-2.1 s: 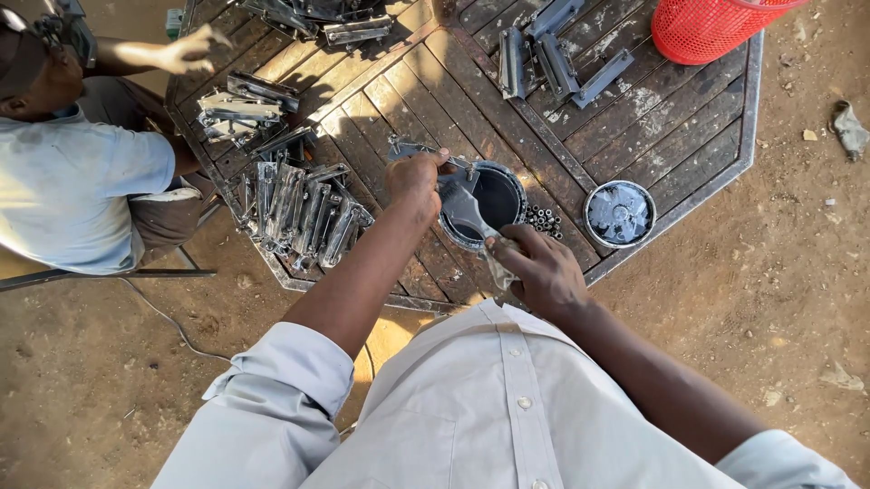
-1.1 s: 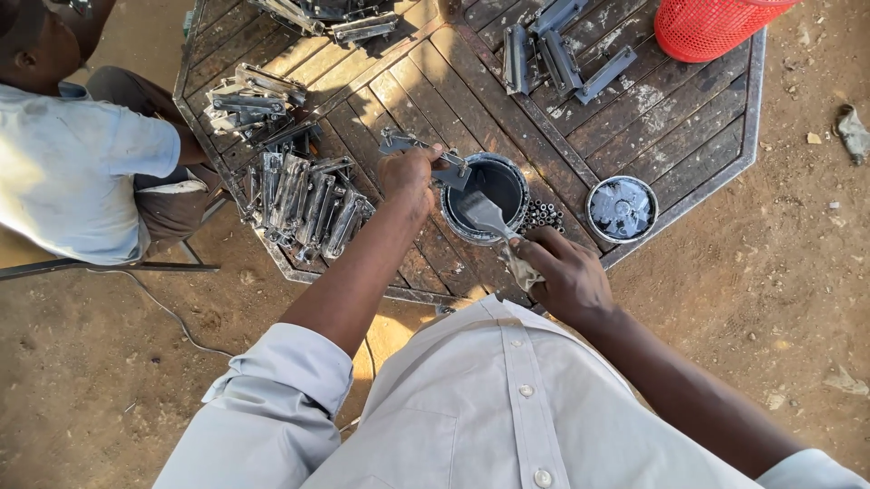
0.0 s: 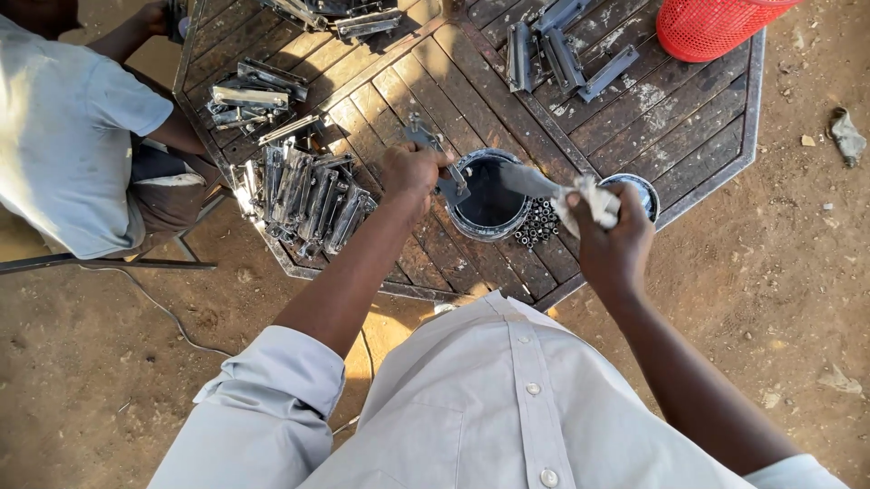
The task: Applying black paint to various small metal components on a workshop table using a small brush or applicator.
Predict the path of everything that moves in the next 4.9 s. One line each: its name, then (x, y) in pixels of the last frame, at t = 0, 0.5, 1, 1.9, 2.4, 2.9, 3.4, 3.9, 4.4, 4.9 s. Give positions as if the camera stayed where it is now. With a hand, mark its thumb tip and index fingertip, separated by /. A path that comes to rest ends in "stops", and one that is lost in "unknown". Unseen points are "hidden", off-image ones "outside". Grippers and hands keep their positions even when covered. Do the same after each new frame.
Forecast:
paintbrush coated in grey paint: (538, 185) (504, 182) (511, 173) (526, 180) (515, 205) (504, 187) (504, 194) (501, 181) (503, 199) (459, 201)
white rag: (587, 202) (565, 176) (581, 168) (601, 181) (585, 202) (533, 185) (520, 182) (521, 186) (538, 214) (521, 212)
grey metal bracket with bolts: (436, 158) (453, 160) (462, 177) (459, 219) (441, 219) (435, 229) (430, 234) (424, 234) (421, 221) (426, 209)
left hand: (450, 151)/(441, 160) (464, 193)/(453, 188) (462, 214)/(455, 208) (434, 239)/(444, 231) (430, 246)/(443, 240) (422, 256)/(426, 253) (422, 267)/(422, 267) (414, 265)/(416, 266) (411, 254)/(414, 251) (423, 245)/(428, 237)
right hand: (576, 200)/(594, 199) (555, 168)/(561, 175) (572, 156)/(578, 162) (593, 170)/(591, 175) (570, 195)/(575, 197) (522, 182)/(537, 182) (516, 188)/(526, 185) (517, 189)/(528, 184) (544, 223)/(539, 201) (507, 206)/(515, 209)

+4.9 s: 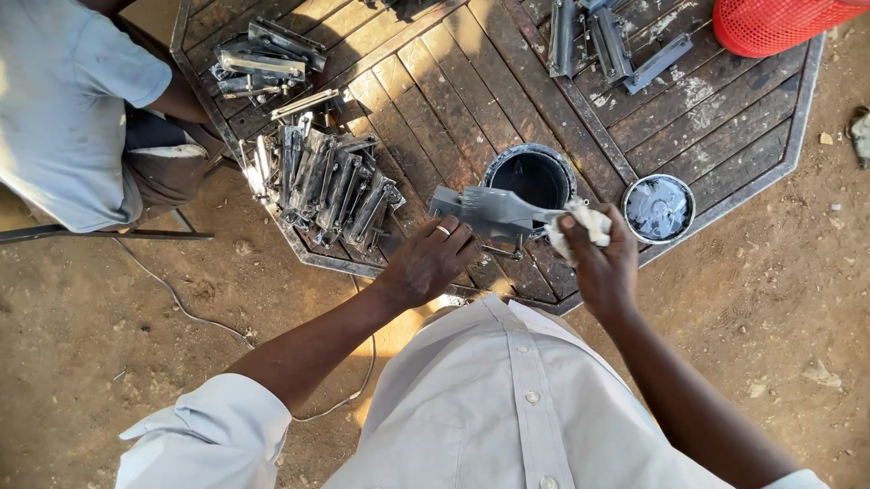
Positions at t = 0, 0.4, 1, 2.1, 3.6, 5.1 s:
paintbrush coated in grey paint: (511, 211) (543, 217) (558, 218) (609, 224) (570, 222) (561, 220)
white rag: (580, 228) (606, 251) (626, 253) (686, 261) (646, 237) (642, 236)
grey metal bracket with bolts: (469, 213) (478, 210) (479, 203) (490, 215) (478, 222) (487, 211)
left hand: (464, 252)/(470, 244) (471, 243)/(477, 236) (473, 239)/(479, 232) (473, 249)/(483, 240) (455, 265)/(456, 258) (455, 255)/(463, 247)
right hand: (566, 221)/(572, 224) (590, 241)/(610, 241) (609, 243)/(625, 241) (670, 249)/(680, 251) (636, 230)/(633, 227) (627, 226)/(631, 224)

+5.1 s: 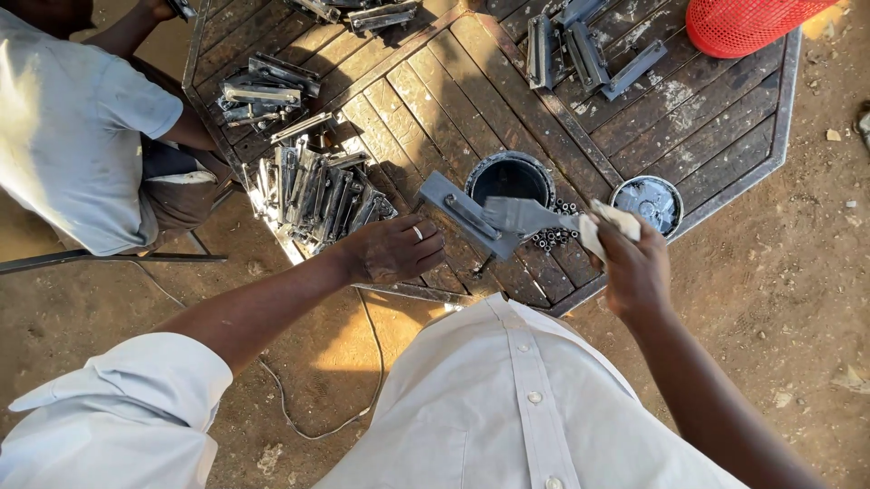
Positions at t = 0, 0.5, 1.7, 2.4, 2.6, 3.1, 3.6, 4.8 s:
paintbrush coated in grey paint: (530, 216) (551, 234) (626, 199) (618, 163) (617, 171) (613, 182) (603, 165) (512, 198)
white rag: (608, 227) (627, 256) (716, 232) (700, 191) (693, 201) (685, 210) (675, 194) (529, 197)
grey metal bracket with bolts: (468, 215) (465, 209) (478, 143) (515, 2) (520, 4) (512, 19) stops
grey metal bracket with bolts: (578, 9) (578, 9) (578, 9) (578, 9) (578, 9) outside outside (418, 208)
left hand: (434, 256)/(440, 248) (429, 252)/(437, 241) (459, 182)/(469, 165) outside/(510, 16) outside/(515, 19) outside outside (406, 202)/(410, 201)
right hand: (592, 217)/(597, 216) (617, 246)/(619, 247) (708, 219)/(707, 225) (693, 185)/(678, 180) (690, 195)/(675, 189) (682, 202)/(668, 200) (671, 187)/(658, 186) (523, 197)/(535, 196)

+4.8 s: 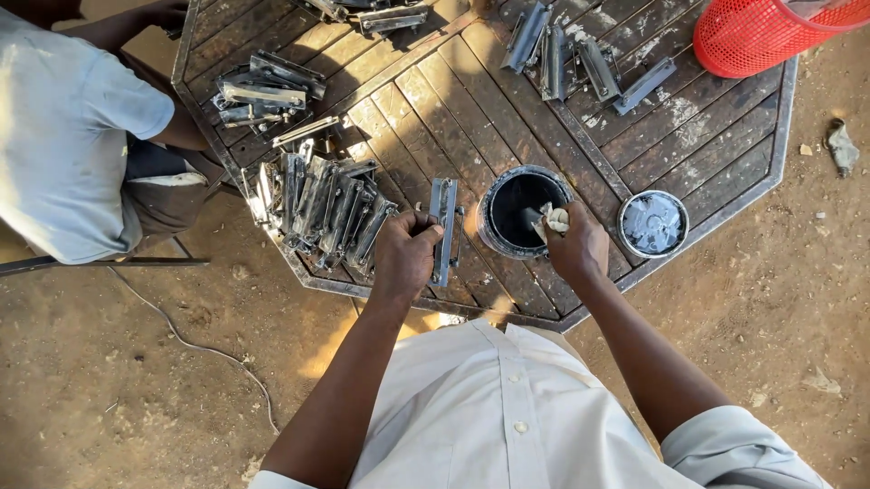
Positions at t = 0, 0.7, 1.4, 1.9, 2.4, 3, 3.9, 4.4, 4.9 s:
paintbrush coated in grey paint: (536, 221) (536, 243) (555, 229) (583, 199) (556, 186) (589, 155) (598, 173) (599, 167) (573, 184)
white rag: (553, 221) (555, 257) (582, 249) (677, 211) (636, 186) (665, 168) (676, 189) (684, 179) (655, 193)
grey metal bracket with bolts: (442, 231) (470, 235) (515, 219) (491, 199) (492, 197) (498, 194) (508, 190) stops
left hand: (437, 229)/(441, 227) (467, 226)/(469, 226) (504, 216)/(507, 218) (480, 196)/(485, 193) (483, 187)/(488, 184) (492, 182)/(499, 179) (500, 177)/(506, 173) stops
right hand: (547, 222)/(559, 221) (560, 270)/(550, 249) (591, 258)/(573, 236) (670, 203)/(665, 208) (622, 180)/(622, 179) (656, 160)/(659, 159) (665, 175)/(671, 177) (673, 168)/(678, 170) (641, 176)/(649, 182)

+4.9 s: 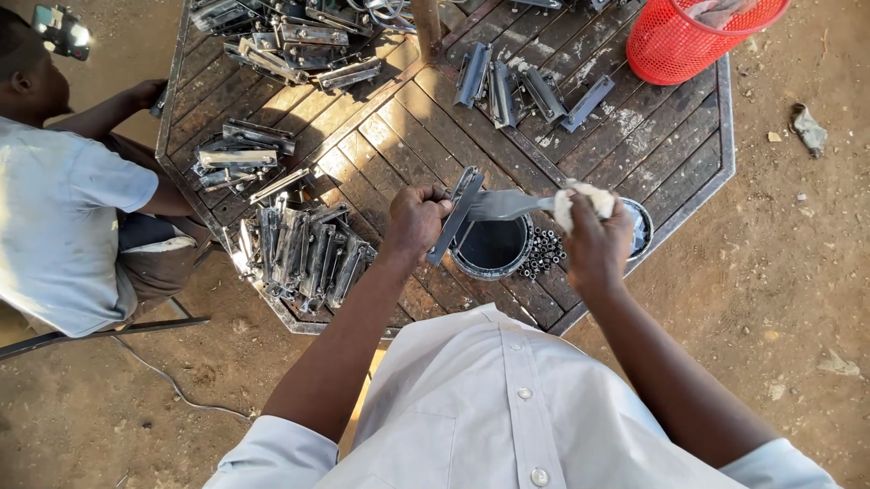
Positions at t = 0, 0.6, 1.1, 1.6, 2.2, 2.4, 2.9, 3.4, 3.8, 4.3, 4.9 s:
paintbrush coated in grey paint: (508, 205) (489, 191) (481, 190) (467, 193) (462, 202) (456, 219) (453, 200) (451, 186) (498, 202) (503, 190) (467, 217)
white rag: (582, 204) (505, 246) (494, 245) (495, 256) (493, 263) (481, 283) (473, 262) (470, 238) (528, 256) (521, 257) (497, 279)
grey metal bracket with bolts: (455, 215) (455, 204) (454, 191) (438, 169) (431, 160) (427, 152) (430, 144) (446, 141) (438, 149) (432, 152) (431, 153)
left hand: (447, 205)/(453, 202) (450, 192)/(456, 190) (447, 180)/(452, 179) (430, 160)/(432, 157) (432, 149)/(432, 151) (416, 142)/(416, 149) (416, 141)/(415, 142) (430, 141)/(428, 140) (423, 145)/(422, 141) (424, 152)/(421, 150) (423, 154)/(420, 155)
right hand: (566, 190)/(576, 195) (505, 243)/(507, 236) (509, 250)/(494, 232) (500, 242)/(490, 245) (498, 252)/(485, 251) (486, 271)/(476, 275) (487, 254)/(475, 253) (482, 229)/(471, 231) (521, 247)/(520, 241) (525, 249)/(516, 239) (501, 268)/(484, 265)

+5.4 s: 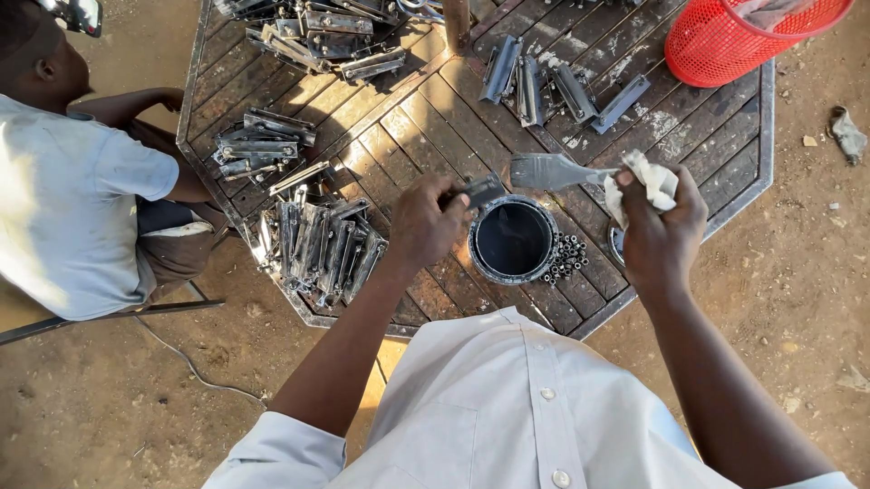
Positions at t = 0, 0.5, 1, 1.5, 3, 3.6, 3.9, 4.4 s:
paintbrush coated in grey paint: (555, 171) (564, 193) (549, 201) (550, 203) (574, 183) (546, 151) (550, 184) (549, 230)
white rag: (643, 185) (651, 188) (633, 203) (628, 213) (635, 211) (625, 195) (619, 229) (577, 226)
grey metal bracket with bolts: (474, 193) (480, 214) (483, 215) (487, 211) (479, 174) (457, 185) (456, 180) (451, 189)
left hand: (465, 202)/(465, 198) (475, 226)/(473, 221) (477, 228)/(478, 224) (478, 222)/(477, 219) (465, 183)/(465, 170) (436, 145)/(437, 148) (428, 138)/(429, 143) (422, 152)/(420, 154)
right hand: (623, 179)/(633, 185) (621, 185)/(638, 174) (601, 199)/(618, 187) (600, 205)/(618, 197) (621, 193)/(631, 207) (619, 182)/(616, 183) (612, 217)/(614, 222) (557, 222)/(571, 224)

